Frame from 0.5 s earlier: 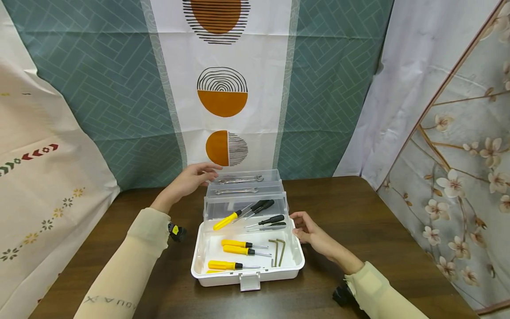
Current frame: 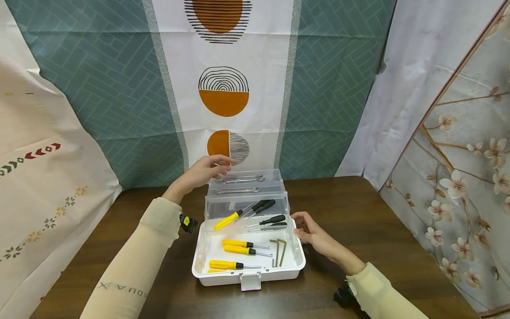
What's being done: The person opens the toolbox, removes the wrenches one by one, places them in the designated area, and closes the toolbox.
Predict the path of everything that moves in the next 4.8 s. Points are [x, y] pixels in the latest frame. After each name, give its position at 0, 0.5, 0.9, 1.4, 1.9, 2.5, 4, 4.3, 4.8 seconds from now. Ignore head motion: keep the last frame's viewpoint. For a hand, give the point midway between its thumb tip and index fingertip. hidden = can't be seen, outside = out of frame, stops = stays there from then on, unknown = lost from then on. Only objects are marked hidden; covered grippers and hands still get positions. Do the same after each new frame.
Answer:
left hand: [228, 165] [231, 158] [239, 164] [244, 170] [246, 174] [243, 178] [240, 178] [242, 180] [240, 173]

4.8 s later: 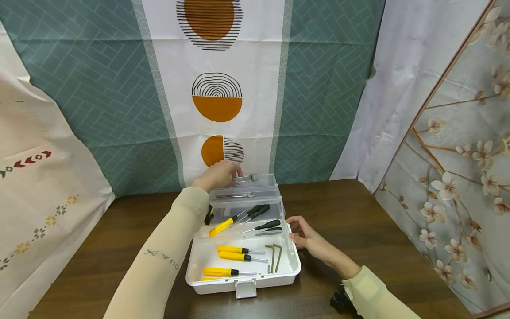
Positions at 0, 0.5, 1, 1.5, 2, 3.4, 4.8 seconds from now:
larger silver wrench: [236, 179] [225, 174] [204, 174] [191, 175] [185, 182] [175, 207] [174, 220]
left hand: [235, 178] [224, 173] [200, 173] [187, 175] [178, 182] [168, 208] [167, 222]

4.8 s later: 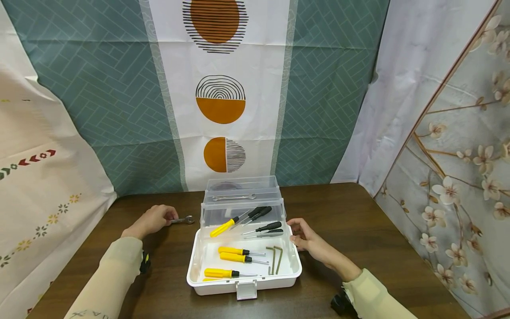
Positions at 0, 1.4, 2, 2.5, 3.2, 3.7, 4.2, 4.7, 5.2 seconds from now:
left hand: [168, 222] [171, 221] [172, 219] [182, 202] [195, 187] [207, 186] [214, 186] [218, 188] [221, 189]

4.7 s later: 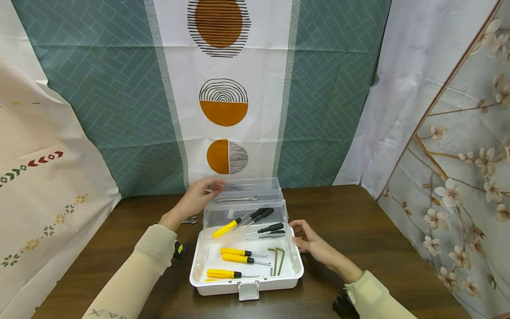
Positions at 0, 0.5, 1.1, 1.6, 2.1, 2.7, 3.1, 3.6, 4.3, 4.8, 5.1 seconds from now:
left hand: [220, 189] [224, 191] [224, 194] [225, 196] stops

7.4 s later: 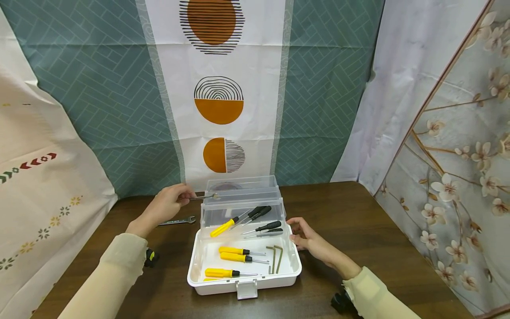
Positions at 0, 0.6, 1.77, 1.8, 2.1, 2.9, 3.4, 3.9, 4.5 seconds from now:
smaller silver wrench: [198, 198] [188, 202] [173, 223] [173, 225] [171, 235] [171, 233] [171, 232] [172, 233] [162, 234]
left hand: [188, 200] [179, 204] [160, 226] [160, 227] [159, 237] [161, 235] [161, 235] [162, 236] [167, 231]

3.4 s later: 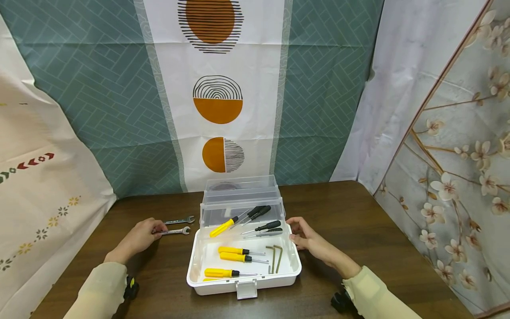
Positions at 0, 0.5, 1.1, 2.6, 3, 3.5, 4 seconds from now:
left hand: [160, 235] [161, 236] [166, 231] [193, 202] [196, 202] [199, 204] [201, 205]
right hand: [285, 230] [285, 229] [286, 229] [286, 229] [291, 219] [286, 197] [279, 196]

